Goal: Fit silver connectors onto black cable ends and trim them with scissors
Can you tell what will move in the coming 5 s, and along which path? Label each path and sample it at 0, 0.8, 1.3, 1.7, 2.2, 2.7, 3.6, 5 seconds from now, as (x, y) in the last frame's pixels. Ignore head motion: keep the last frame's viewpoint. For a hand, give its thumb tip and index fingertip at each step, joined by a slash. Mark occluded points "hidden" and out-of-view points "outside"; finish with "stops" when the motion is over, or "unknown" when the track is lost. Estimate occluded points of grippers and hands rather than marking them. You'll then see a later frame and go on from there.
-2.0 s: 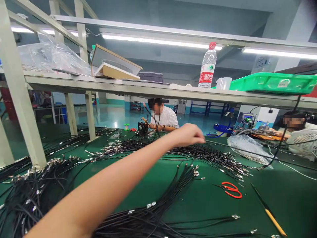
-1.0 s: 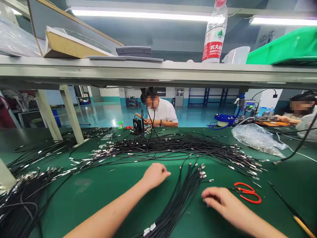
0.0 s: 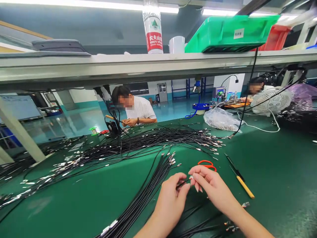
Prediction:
black cable with silver connector: (181, 183) (179, 184) (179, 185) (179, 186) (184, 189) (190, 212) hidden hidden
left hand: (186, 187)/(190, 184) (189, 185)/(191, 188) (187, 185)/(189, 189) (188, 187)/(191, 191) (187, 192)/(192, 191) (184, 216)/(189, 217) (179, 195)/(184, 194) (193, 184)/(193, 184)
right hand: (192, 173)/(190, 175) (191, 179)/(187, 177) (189, 179)/(193, 188) (189, 181)/(193, 188) (196, 182)/(197, 187) (194, 205)/(193, 214) (194, 177)/(192, 175) (193, 177)/(201, 189)

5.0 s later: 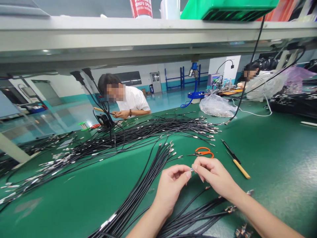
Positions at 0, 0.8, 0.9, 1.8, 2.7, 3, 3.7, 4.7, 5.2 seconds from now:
left hand: (194, 173)/(193, 172) (193, 177)/(193, 176) (194, 178)/(193, 175) (191, 175)/(192, 179) (190, 174)/(193, 182) (189, 173)/(192, 182) (189, 172)/(192, 178) (188, 174)/(189, 178) (184, 169)/(183, 176)
right hand: (193, 166)/(201, 177) (193, 167)/(199, 178) (194, 167)/(200, 177) (190, 171)/(197, 182) (191, 170)/(196, 180) (191, 170)/(196, 179) (191, 167)/(196, 177) (195, 160)/(201, 170) (234, 153)/(236, 157)

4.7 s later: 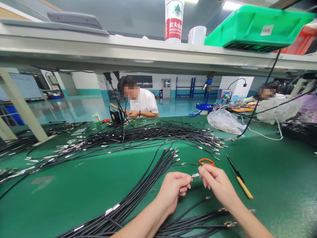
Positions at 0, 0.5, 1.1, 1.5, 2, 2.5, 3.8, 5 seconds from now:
orange-handled scissors: (204, 163) (204, 163) (207, 172) (217, 177) (218, 185) (218, 186) (219, 171) (208, 177)
black cable with silver connector: (188, 178) (184, 173) (187, 178) (191, 183) (194, 186) (194, 186) (193, 184) (191, 181)
left hand: (193, 179)/(193, 183) (189, 173)/(187, 180) (192, 176)/(191, 183) (196, 182)/(195, 188) (199, 185)/(198, 191) (200, 187)/(199, 192) (198, 184)/(198, 187) (197, 180)/(199, 183)
right hand: (200, 167)/(205, 178) (239, 169)/(240, 174) (213, 171)/(208, 171) (216, 180)/(211, 171) (217, 188)/(211, 184) (217, 188)/(212, 187) (210, 173)/(211, 169) (197, 178)/(204, 174)

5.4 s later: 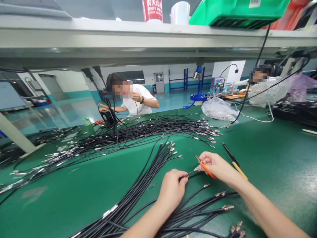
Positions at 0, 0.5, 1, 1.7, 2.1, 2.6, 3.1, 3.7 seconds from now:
orange-handled scissors: (205, 167) (210, 156) (214, 158) stops
black cable with silver connector: (186, 177) (196, 213) hidden hidden hidden hidden hidden hidden
black cable with silver connector: hidden hidden hidden (162, 162) (180, 166) (182, 167) stops
left hand: (187, 179)/(191, 181) (192, 212)/(200, 217) (179, 183)/(176, 183) (162, 168)/(164, 169) (180, 170)/(182, 167) (188, 168)/(191, 172) (191, 169)/(194, 168) (191, 172)/(193, 171)
right hand: (198, 167)/(201, 164) (214, 157)/(211, 156) (186, 187)/(186, 196) (183, 187)/(185, 192) (191, 160)/(188, 160) (195, 161)/(193, 166) (196, 161)/(202, 173) (194, 164)/(199, 176)

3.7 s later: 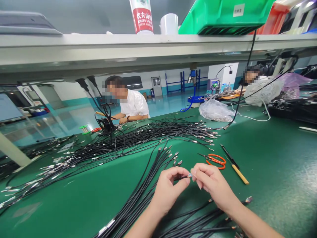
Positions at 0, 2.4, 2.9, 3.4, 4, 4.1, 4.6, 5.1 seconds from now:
black cable with silver connector: (181, 177) hidden (97, 199) (129, 154) (131, 154) hidden hidden hidden

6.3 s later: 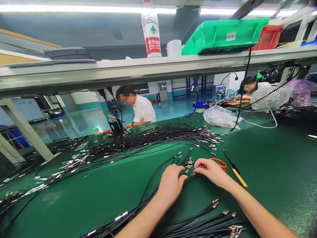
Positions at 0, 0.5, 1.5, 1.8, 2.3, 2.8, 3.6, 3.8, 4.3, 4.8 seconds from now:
left hand: (186, 176)/(188, 170) (192, 175)/(196, 175) (194, 175)/(195, 174) (194, 174)/(195, 177) (193, 175)/(194, 178) (193, 175)/(194, 177) (193, 175)/(193, 175) (193, 175)/(193, 176) (192, 173)/(193, 176) (193, 173)/(193, 179)
right hand: (197, 170)/(196, 172) (196, 168)/(196, 170) (193, 167)/(201, 178) (193, 167)/(202, 178) (193, 166)/(200, 179) (193, 166)/(199, 178) (193, 167)/(200, 179) (193, 167)/(199, 178) (192, 167)/(197, 178) (192, 169)/(197, 180)

